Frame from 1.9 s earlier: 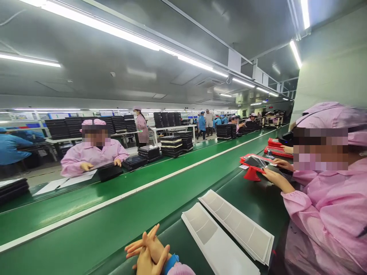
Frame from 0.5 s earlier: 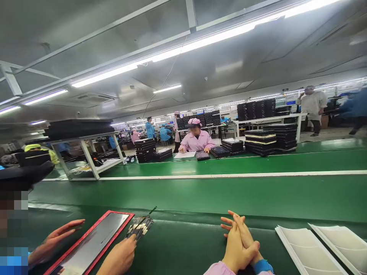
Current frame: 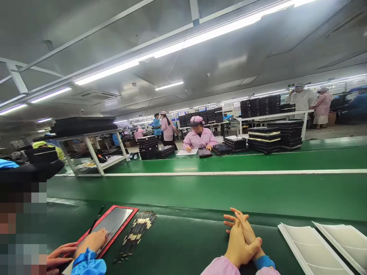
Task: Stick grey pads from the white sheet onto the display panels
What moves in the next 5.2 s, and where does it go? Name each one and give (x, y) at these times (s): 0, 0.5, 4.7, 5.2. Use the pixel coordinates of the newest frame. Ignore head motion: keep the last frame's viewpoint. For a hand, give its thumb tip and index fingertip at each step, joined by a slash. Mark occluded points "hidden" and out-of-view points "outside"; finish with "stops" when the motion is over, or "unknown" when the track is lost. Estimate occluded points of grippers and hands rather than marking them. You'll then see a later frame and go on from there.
left hand: (255, 230)/(252, 220) (242, 224)/(238, 216) (262, 241)/(253, 214) (259, 242)/(249, 215)

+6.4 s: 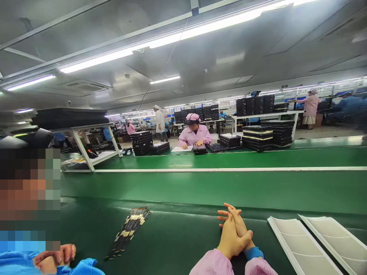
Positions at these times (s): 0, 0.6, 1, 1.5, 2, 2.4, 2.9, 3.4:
left hand: (251, 234)/(241, 211) (252, 234)/(243, 210) (256, 234)/(246, 208) (255, 234)/(247, 209) (202, 229)/(206, 212) (259, 234)/(252, 212) (256, 234)/(250, 210) (255, 233)/(251, 212)

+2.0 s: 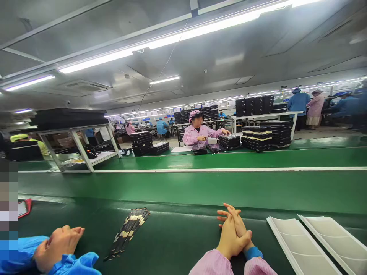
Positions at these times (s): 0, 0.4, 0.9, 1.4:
left hand: (200, 230)/(205, 212) (258, 234)/(251, 212) (255, 234)/(249, 211) (254, 233)/(250, 212)

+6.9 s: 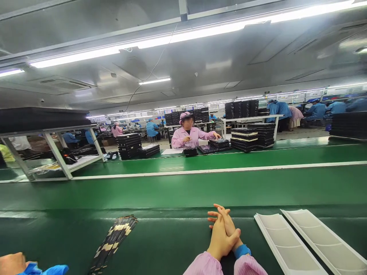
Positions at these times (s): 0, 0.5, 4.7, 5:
left hand: (238, 233)/(230, 209) (238, 232)/(230, 209) (238, 231)/(230, 209) (236, 225)/(226, 207)

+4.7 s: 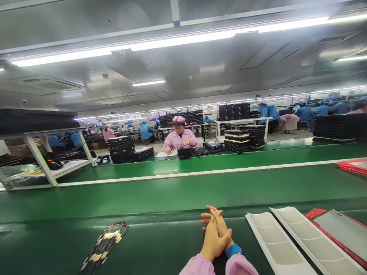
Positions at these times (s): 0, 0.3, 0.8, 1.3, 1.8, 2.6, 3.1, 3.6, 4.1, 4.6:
display panel on red bubble wrap: (348, 234) (348, 234) (348, 234) (348, 234) (348, 234) outside (248, 267) outside outside outside
left hand: (229, 231)/(222, 210) (227, 226)/(218, 208) (211, 212)/(209, 210) (215, 214)/(212, 211) (214, 215)/(211, 212) outside (196, 214)/(215, 212) (223, 224)/(223, 218) (271, 247)/(269, 240) (284, 247)/(283, 248)

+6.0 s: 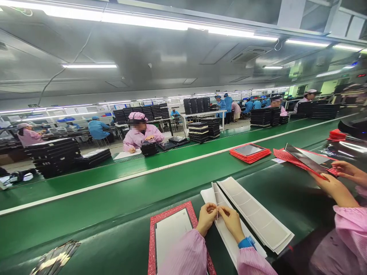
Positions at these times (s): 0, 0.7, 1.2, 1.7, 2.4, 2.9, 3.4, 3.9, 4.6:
grey adhesive pad: (217, 209) (222, 209) (252, 193) (199, 269) outside outside stops
left hand: (220, 208)/(218, 208) (216, 214)/(217, 204) (216, 212)/(214, 205) (205, 265)/(208, 254) outside outside outside outside outside
right hand: (219, 207)/(216, 208) (221, 204)/(221, 208) (250, 195)/(249, 195) (209, 265)/(207, 258) (207, 271)/(208, 260) outside/(209, 269) outside/(210, 274) outside outside

